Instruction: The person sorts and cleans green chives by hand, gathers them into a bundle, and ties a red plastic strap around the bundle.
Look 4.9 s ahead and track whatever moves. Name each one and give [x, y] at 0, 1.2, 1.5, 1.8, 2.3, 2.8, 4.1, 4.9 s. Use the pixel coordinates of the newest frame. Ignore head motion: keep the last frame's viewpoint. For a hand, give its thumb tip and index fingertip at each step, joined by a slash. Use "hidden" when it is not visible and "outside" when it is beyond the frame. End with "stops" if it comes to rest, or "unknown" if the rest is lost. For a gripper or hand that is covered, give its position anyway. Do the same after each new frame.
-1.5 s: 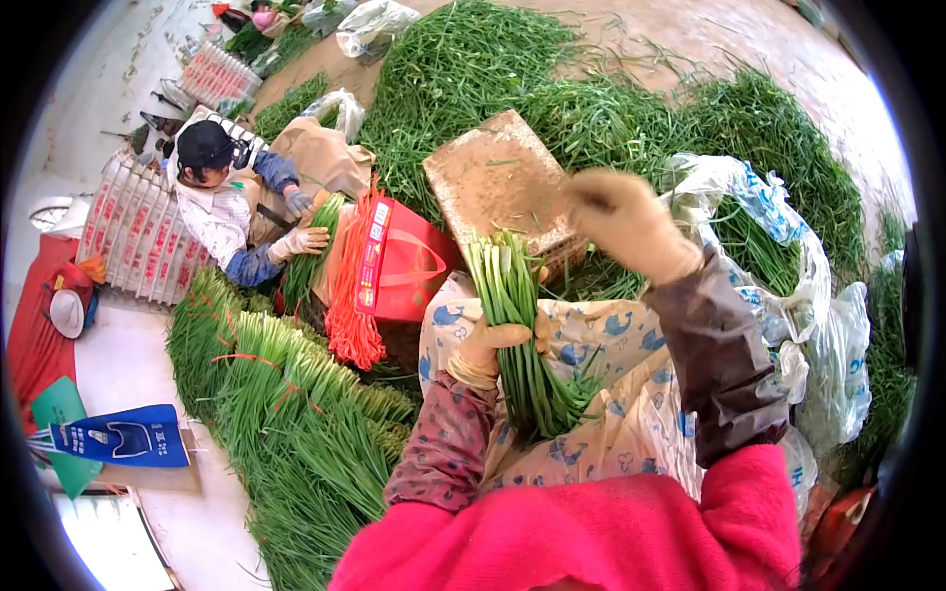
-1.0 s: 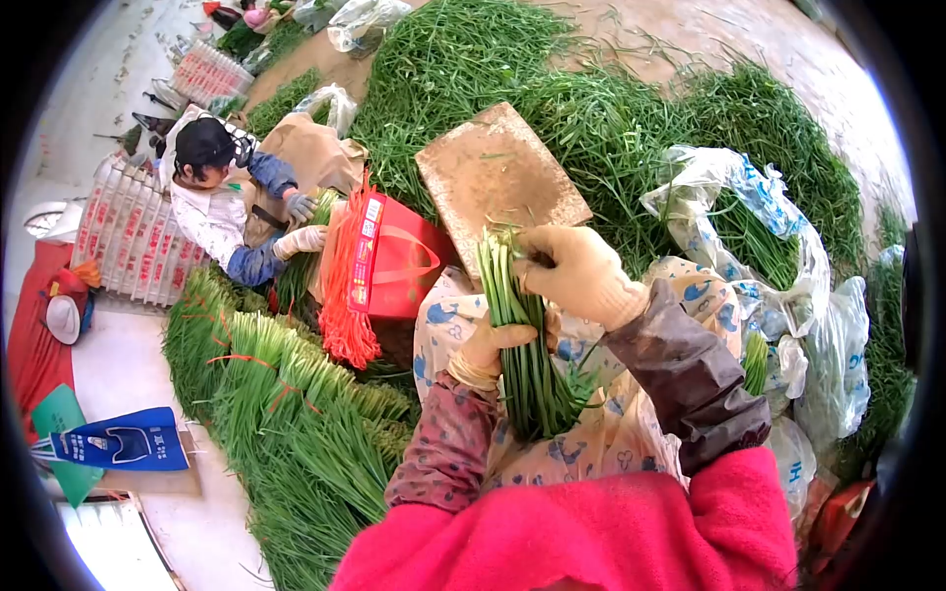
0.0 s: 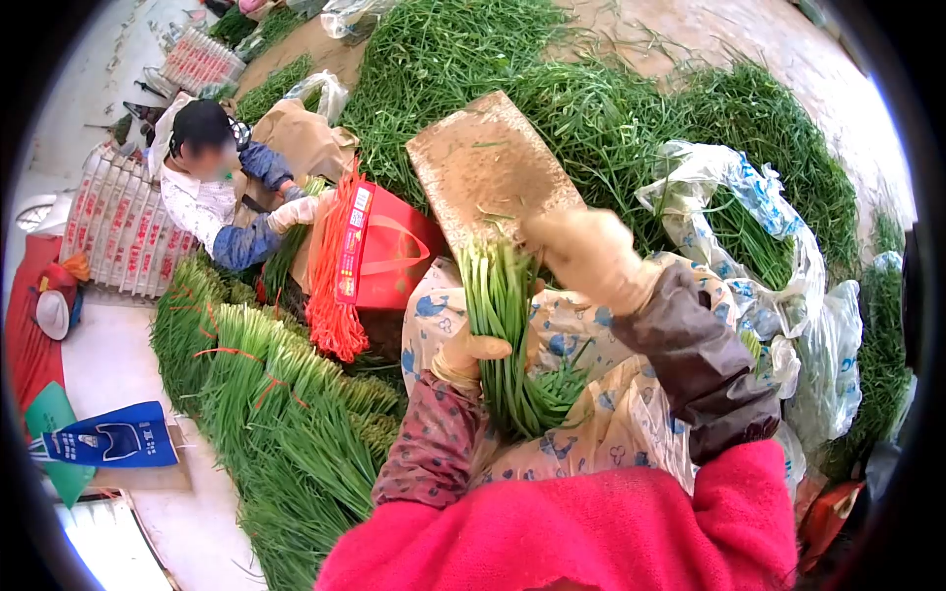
bunch of green chives: [504, 334] [440, 242] [403, 239] [448, 198] [808, 236] [740, 398] [727, 358] [734, 368]
left hand: [506, 347]/[532, 301] [412, 201]/[396, 186] [387, 194]/[357, 182] [470, 177]/[458, 141] [410, 225]/[414, 199] [483, 237]/[483, 223] [551, 293]/[534, 277] [512, 295]/[504, 268]
right hand: [548, 248]/[533, 234] [509, 301]/[498, 261] [593, 248]/[593, 204] [475, 245]/[475, 167] [819, 273]/[821, 216] [736, 410]/[764, 396] [714, 375]/[746, 363] [710, 396]/[738, 375]

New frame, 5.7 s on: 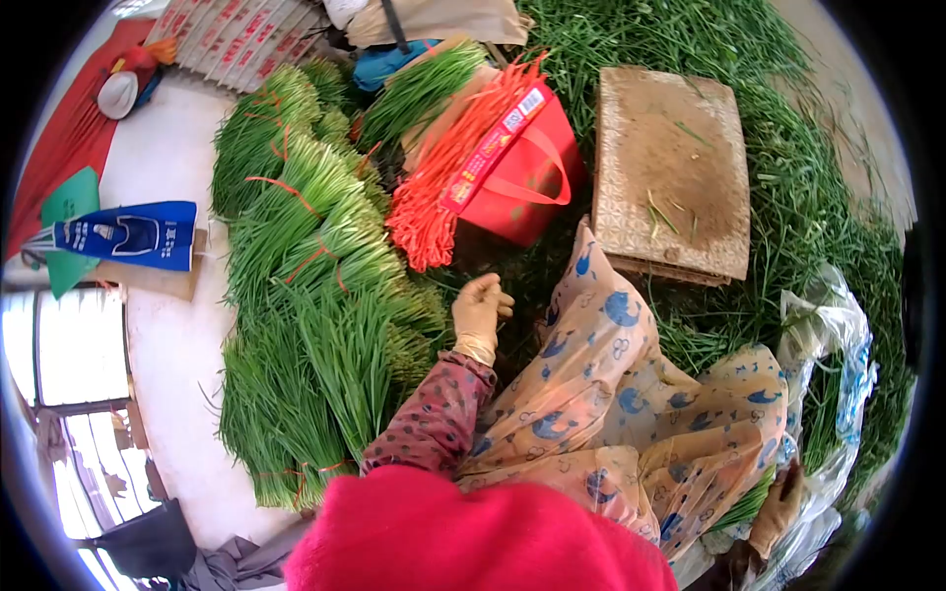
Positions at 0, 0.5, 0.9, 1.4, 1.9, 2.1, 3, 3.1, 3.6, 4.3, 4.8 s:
bunch of green chives: hidden hidden hidden hidden hidden hidden [835, 396] [842, 396] [833, 409] [852, 276] [849, 177]
red plastic strap: hidden hidden hidden hidden [667, 169] [664, 154] [644, 177] stops
left hand: [496, 282]/[495, 277] [429, 243]/[416, 244] [405, 242]/[400, 244] [474, 131]/[478, 103] [668, 155]/[671, 151] [660, 153]/[663, 151] [776, 257]/[802, 249] [782, 292]/[806, 286] [808, 426]/[798, 416] [858, 331]/[861, 305] [834, 253]/[845, 223]
right hand: [778, 477]/[790, 463] [735, 419]/[735, 403] [731, 413]/[732, 401] [723, 423]/[733, 402] [802, 446]/[826, 453] [800, 448]/[832, 442] [826, 433]/[836, 423] [834, 434]/[843, 424] [821, 436]/[817, 436] [864, 401]/[881, 374] [831, 223]/[846, 167]

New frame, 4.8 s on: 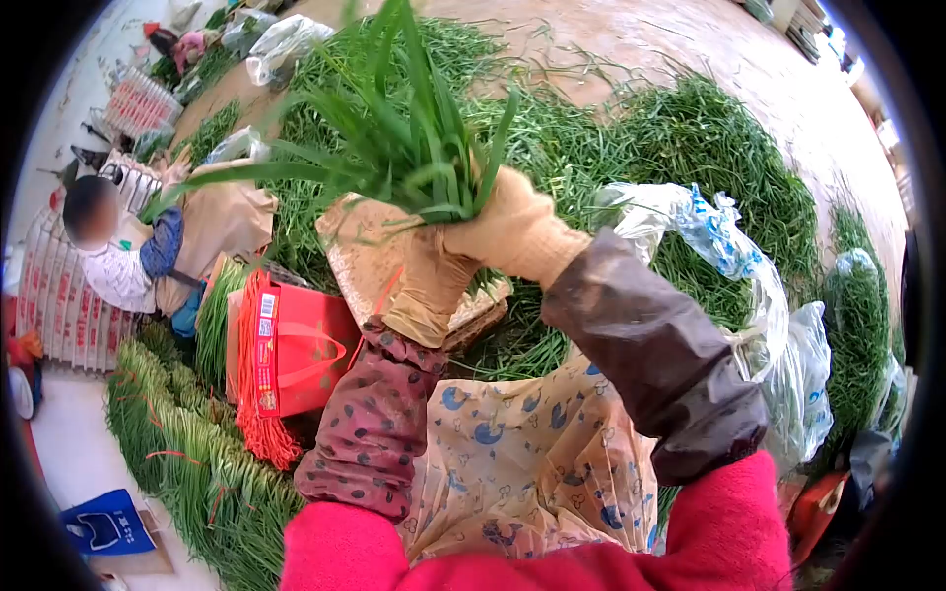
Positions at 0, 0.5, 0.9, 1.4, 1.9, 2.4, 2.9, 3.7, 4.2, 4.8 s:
bunch of green chives: [436, 170] [405, 200] [467, 329] [435, 421] [463, 466] [450, 510] [414, 505] [407, 502] [406, 494] [393, 498]
left hand: [489, 236]/[480, 199] [448, 281]/[420, 231] [453, 359]/[504, 358] [462, 415]/[485, 407] [465, 509]/[461, 483] [446, 569]/[465, 531] [415, 571]/[432, 527] [399, 553]/[419, 529] [399, 534]/[415, 512] [399, 537]/[415, 519]
right hand: [427, 241]/[423, 168] [405, 220]/[399, 191] [447, 317]/[440, 283] [487, 541]/[448, 514] [504, 413]/[492, 361] [573, 324]/[558, 318] [523, 348]/[541, 293] [464, 469]/[448, 451] [549, 318]/[550, 298] [474, 441]/[476, 427]

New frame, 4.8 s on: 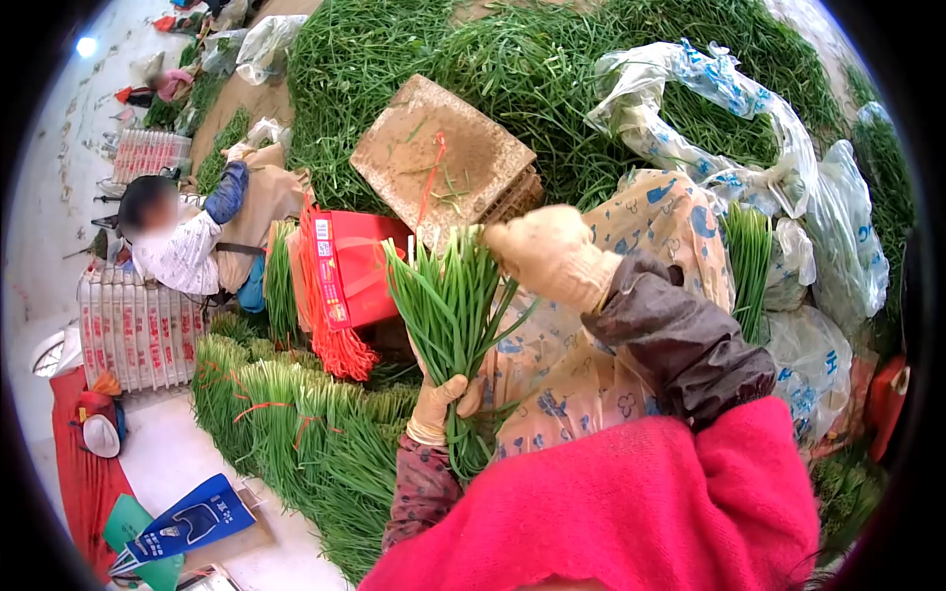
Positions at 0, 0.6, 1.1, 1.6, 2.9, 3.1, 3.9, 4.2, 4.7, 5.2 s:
bunch of green chives: [451, 337] [448, 335] [529, 332] [556, 333] [547, 338] [541, 329] [549, 210] [477, 52] [509, 315] [514, 335]
left hand: [459, 375]/[478, 363] [458, 379]/[470, 361] [497, 413]/[504, 345] [555, 384]/[559, 330] [551, 370]/[541, 343] [546, 375]/[534, 331] [546, 342]/[536, 319] [491, 336]/[475, 296] [508, 291]/[529, 235] [546, 287]/[550, 235]
right hand: [514, 257]/[513, 245] [513, 260]/[511, 205] [562, 201]/[497, 223] [572, 191]/[512, 218] [532, 283]/[526, 278] [573, 138]/[569, 130] [524, 101]/[527, 68] [425, 17]/outside [477, 270]/[452, 169] [479, 246]/[442, 192]

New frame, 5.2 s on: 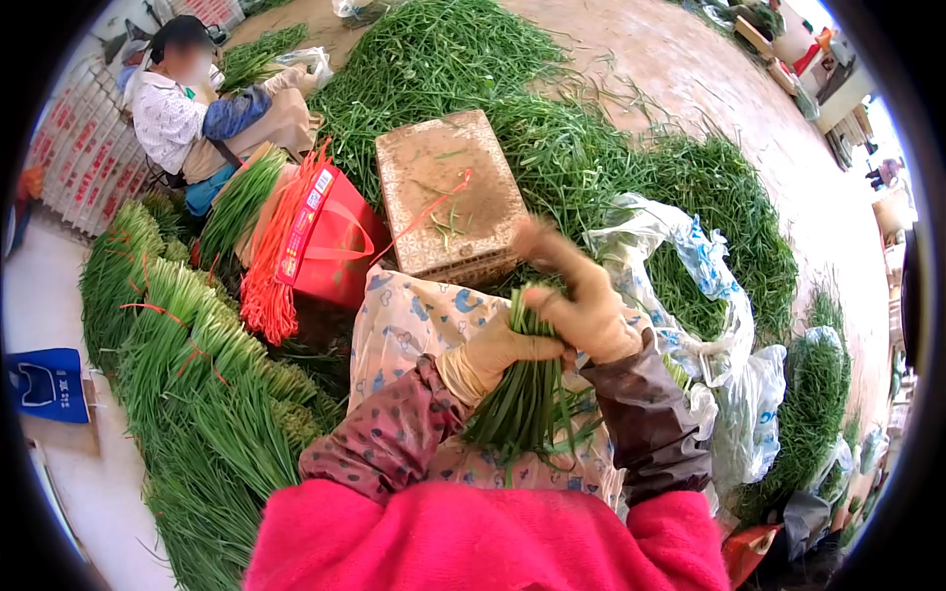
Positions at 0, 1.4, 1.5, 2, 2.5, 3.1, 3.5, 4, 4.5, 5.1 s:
bunch of green chives: [528, 372] [560, 163] [493, 174] [465, 207] [490, 220] stops
bunch of green chives: hidden hidden hidden hidden hidden hidden hidden [692, 279] [694, 278] [663, 272]
red plastic strap: [429, 211] [448, 211] [450, 216] [438, 206] [437, 228] stops
clear plastic bag with blue print: [677, 281] [677, 281] [677, 281] [677, 281] [677, 281] [688, 259] [695, 268] [668, 279] [675, 272] [675, 272]
left hand: [561, 347]/[574, 311] [436, 231]/[429, 229] [439, 239]/[436, 236] [429, 233]/[422, 233] [423, 217]/[426, 206] [658, 264]/[687, 239] [706, 235]/[724, 207] [656, 234]/[667, 214] [678, 317]/[679, 302] [672, 280]/[676, 289]
right hand: [529, 289]/[528, 232] [565, 183]/[572, 159] [517, 192]/[521, 171] [490, 203]/[498, 176] [705, 285]/[697, 295] [758, 265]/[754, 264] [724, 277]/[730, 275] [704, 277]/[713, 279] [701, 283]/[711, 286] [659, 302]/[675, 295]

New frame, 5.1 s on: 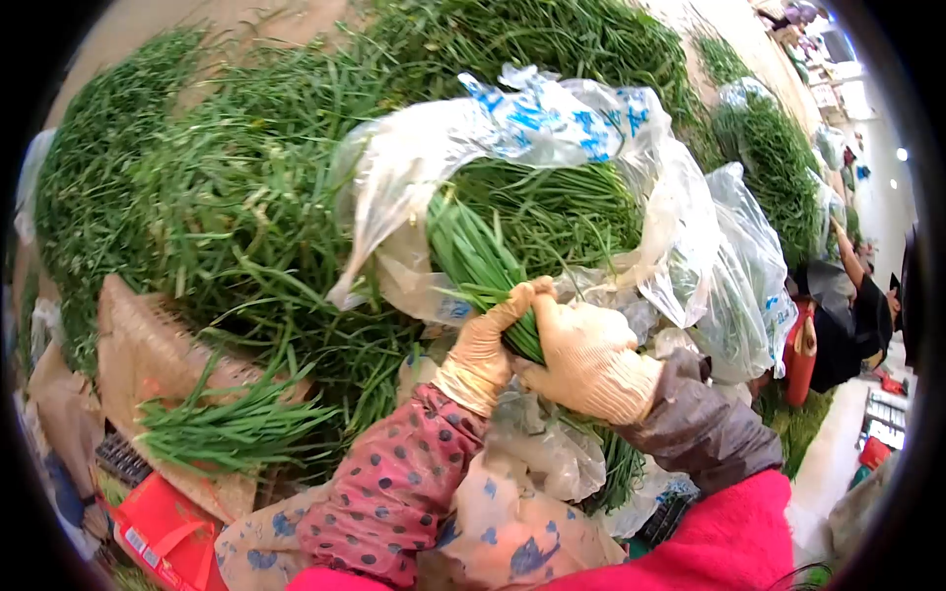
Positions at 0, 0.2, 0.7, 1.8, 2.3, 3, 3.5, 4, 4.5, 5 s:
bunch of green chives: [495, 281] [527, 353] hidden hidden hidden outside outside outside outside outside
left hand: [524, 292]/[544, 285] [558, 343]/[562, 313] [720, 560]/[755, 479] [99, 482]/[63, 462] outside outside outside outside outside outside
right hand: [526, 368]/[550, 313] [590, 452]/[611, 378] unknown

